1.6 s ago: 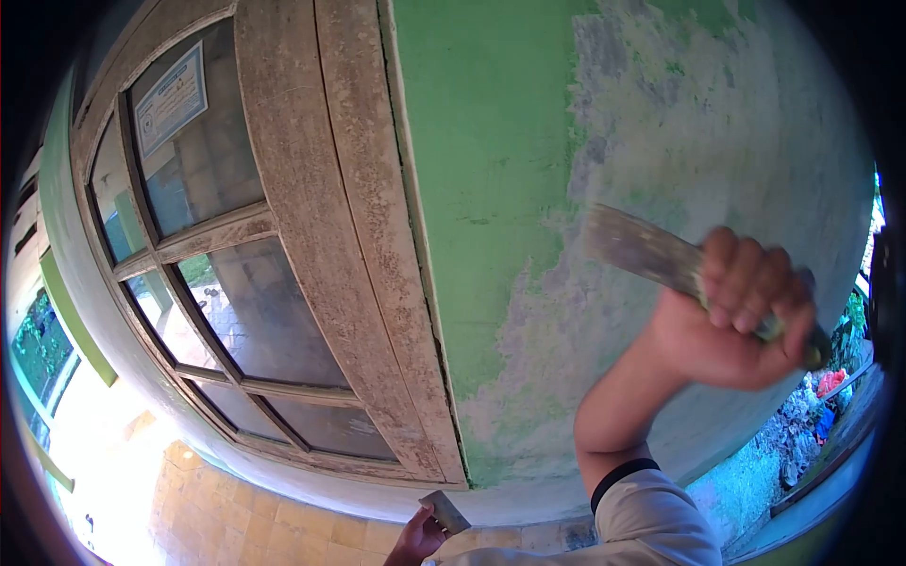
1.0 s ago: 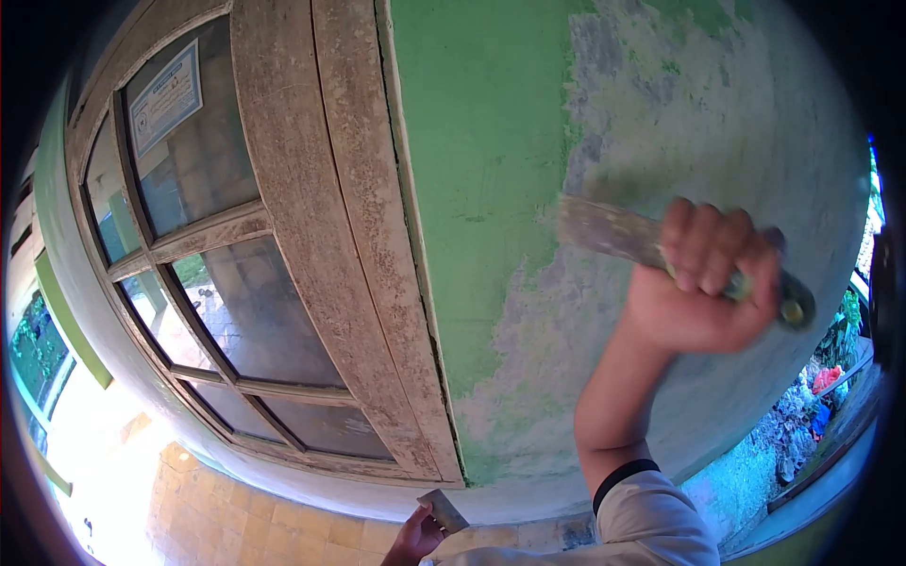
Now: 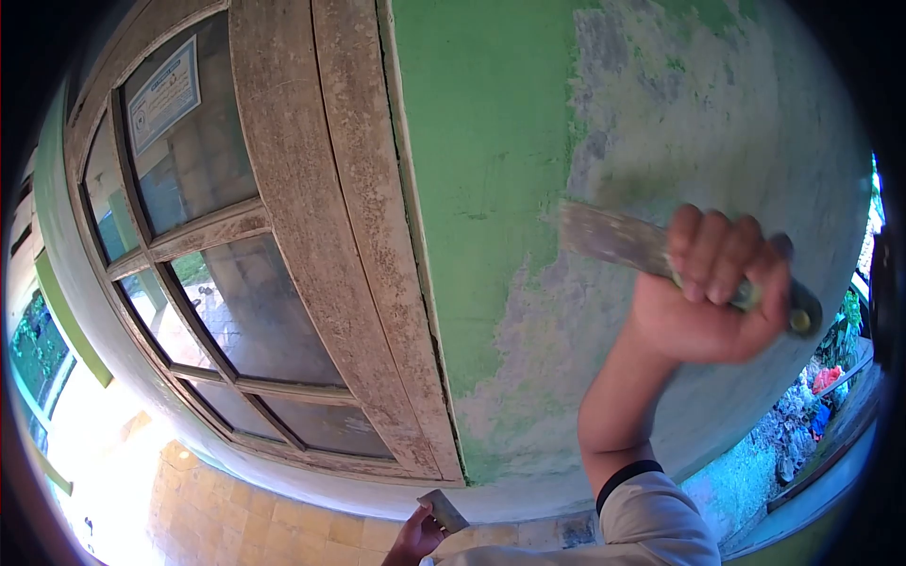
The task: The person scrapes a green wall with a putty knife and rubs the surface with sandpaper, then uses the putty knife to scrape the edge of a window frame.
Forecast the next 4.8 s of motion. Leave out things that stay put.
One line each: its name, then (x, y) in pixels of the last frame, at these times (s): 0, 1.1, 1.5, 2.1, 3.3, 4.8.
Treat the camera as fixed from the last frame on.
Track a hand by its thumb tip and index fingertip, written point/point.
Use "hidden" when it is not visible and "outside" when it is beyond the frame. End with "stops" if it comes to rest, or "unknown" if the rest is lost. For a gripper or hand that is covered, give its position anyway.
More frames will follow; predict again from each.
putty knife with green handle: (685, 259) (707, 281) (679, 242) (708, 260) (699, 241) (684, 233)
right hand: (787, 274)/(755, 294) (813, 356)/(777, 347) (797, 295)/(757, 292) (801, 287)/(763, 304) (804, 264)/(765, 284) (775, 238)/(743, 263)

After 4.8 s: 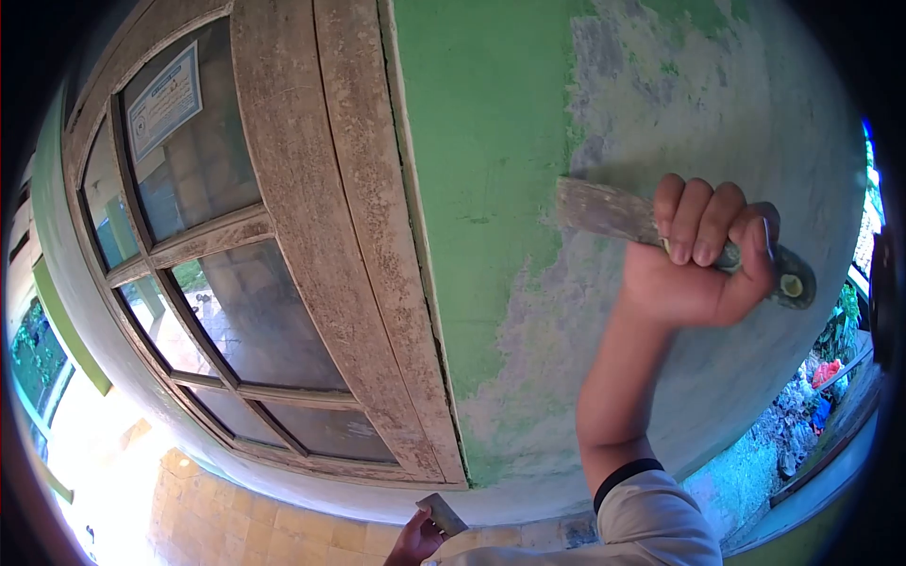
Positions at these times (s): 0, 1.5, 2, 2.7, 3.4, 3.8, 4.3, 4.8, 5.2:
putty knife with green handle: (679, 232) (721, 236) (694, 215) (698, 222) (730, 252) (712, 245) (703, 244) (678, 228) (695, 247)
right hand: (767, 234)/(736, 259) (803, 244)/(782, 267) (776, 212)/(749, 243) (784, 220)/(756, 250) (812, 278)/(776, 297) (798, 275)/(765, 295) (793, 266)/(761, 289) (773, 259)/(738, 276) (790, 256)/(752, 267)

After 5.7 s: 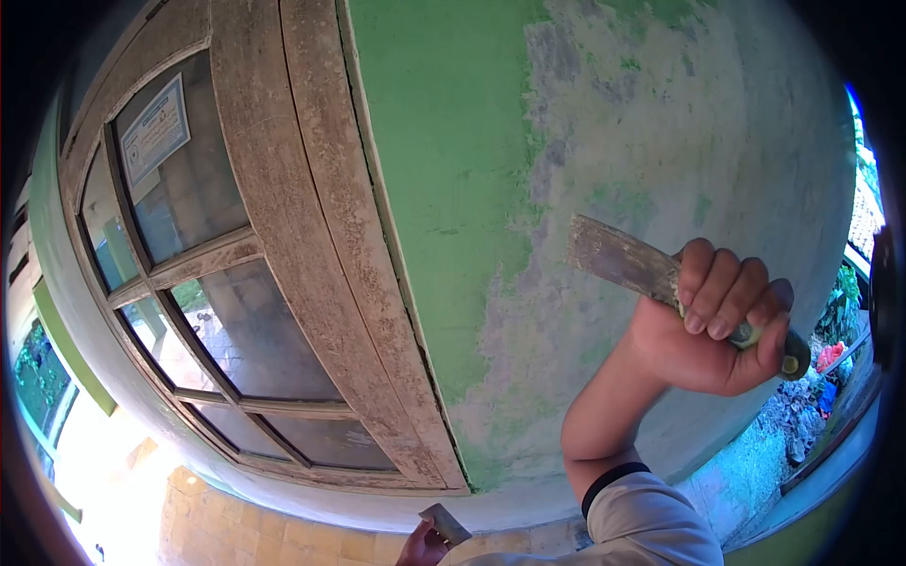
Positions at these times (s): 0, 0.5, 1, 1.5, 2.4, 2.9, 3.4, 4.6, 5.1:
putty knife with green handle: (688, 289) (606, 264) (667, 319) (633, 287) (659, 318) (637, 303) (650, 311) (644, 321) (632, 311)
right hand: (785, 323)/(756, 333) (683, 246)/(655, 269) (763, 357)/(729, 362) (714, 294)/(685, 302) (719, 339)/(692, 343) (706, 311)/(676, 319) (710, 329)/(687, 330) (724, 341)/(695, 344) (694, 318)/(667, 319)

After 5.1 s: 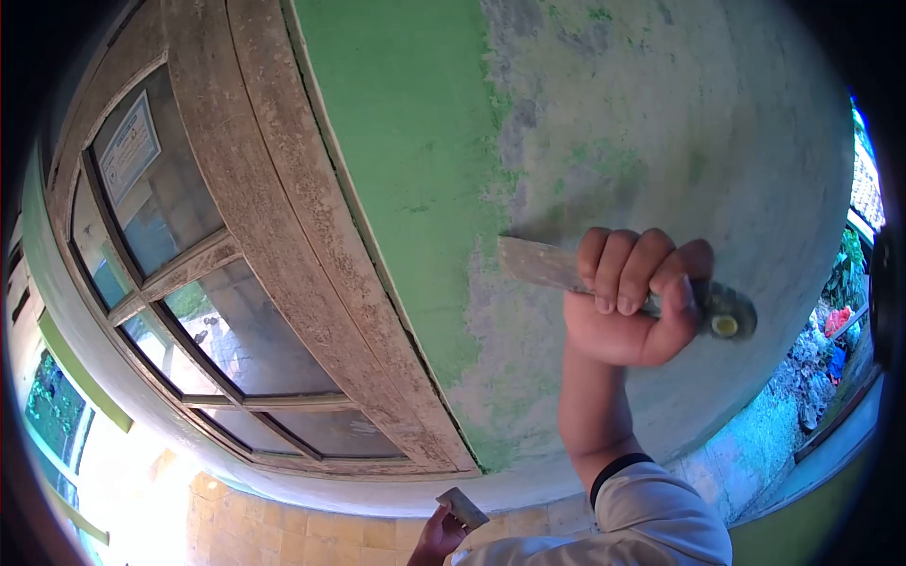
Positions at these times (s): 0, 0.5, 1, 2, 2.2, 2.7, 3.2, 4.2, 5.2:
putty knife with green handle: (620, 280) (549, 462) (619, 476) (524, 333) (533, 371) (528, 368) (527, 354) (505, 476) (550, 471)
folded gray sandpaper: (463, 508) (476, 508) (527, 485) (415, 454) (412, 456) (408, 458) (411, 457) (465, 486) (510, 484)
left hand: (446, 505)/(455, 497) (460, 502)/(472, 495) (516, 477)/(523, 469) (407, 463)/(414, 451) (401, 466)/(408, 455) (394, 467)/(402, 459) (396, 468)/(406, 459) (454, 480)/(460, 466) (475, 517)/(486, 469)
right hand: (692, 286)/(662, 287) (540, 472)/(537, 475) (644, 483)/(646, 465) (527, 314)/(521, 339) (535, 345)/(531, 375) (524, 330)/(527, 367) (520, 312)/(525, 351) (483, 492)/(480, 477) (532, 469)/(532, 466)

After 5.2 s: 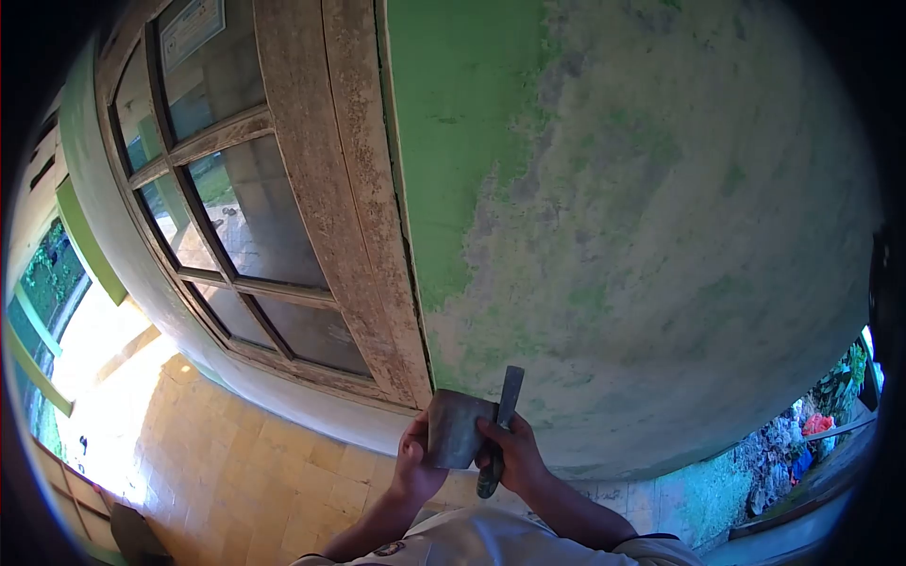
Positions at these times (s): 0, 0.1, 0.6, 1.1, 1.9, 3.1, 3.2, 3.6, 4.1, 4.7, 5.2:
putty knife with green handle: (500, 430) (500, 432) (517, 431) (541, 461) (554, 447) (559, 431) (560, 429) (588, 393) (610, 255) (587, 195) (631, 235)
folded gray sandpaper: (457, 429) (463, 428) (457, 396) (463, 149) (524, 236) (434, 368) (424, 365) (401, 336) stops
left hand: (411, 448)/(440, 407) (436, 466)/(453, 408) (455, 414)/(463, 398) (517, 167)/(490, 90) (571, 265)/(557, 195) (437, 379)/(440, 366) (426, 373)/(427, 358) (399, 343)/(407, 330) (394, 330)/(403, 319) (395, 333)/(404, 324) (396, 337)/(405, 324)
right hand: (483, 421)/(485, 419) (486, 419)/(487, 417) (506, 421)/(503, 422) (535, 450)/(533, 453) (555, 457)/(555, 441) (586, 460)/(584, 430) (591, 456)/(594, 422) (633, 403)/(660, 359) (744, 278)/(686, 248) (702, 197)/(664, 204) (753, 278)/(712, 276)

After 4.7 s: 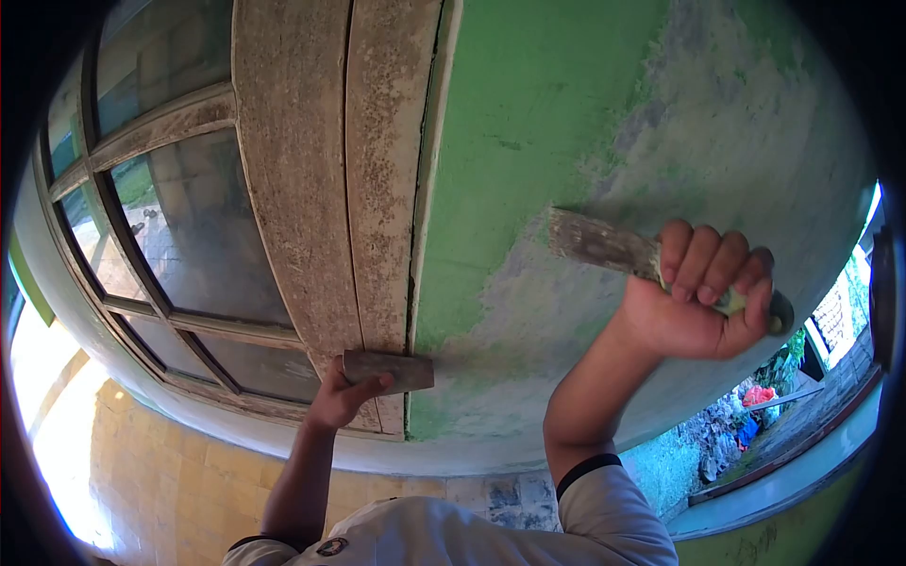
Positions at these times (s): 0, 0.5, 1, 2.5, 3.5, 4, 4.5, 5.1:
putty knife with green handle: (668, 265) (703, 309) (680, 280) (679, 282) (683, 277) (696, 307) (685, 287) (664, 270)
right hand: (773, 295)/(744, 293) (795, 359)/(772, 357) (780, 341)/(755, 334) (769, 331)/(738, 333) (775, 320)/(743, 332) (781, 357)/(755, 357) (769, 329)/(748, 328) (735, 282)/(718, 289)

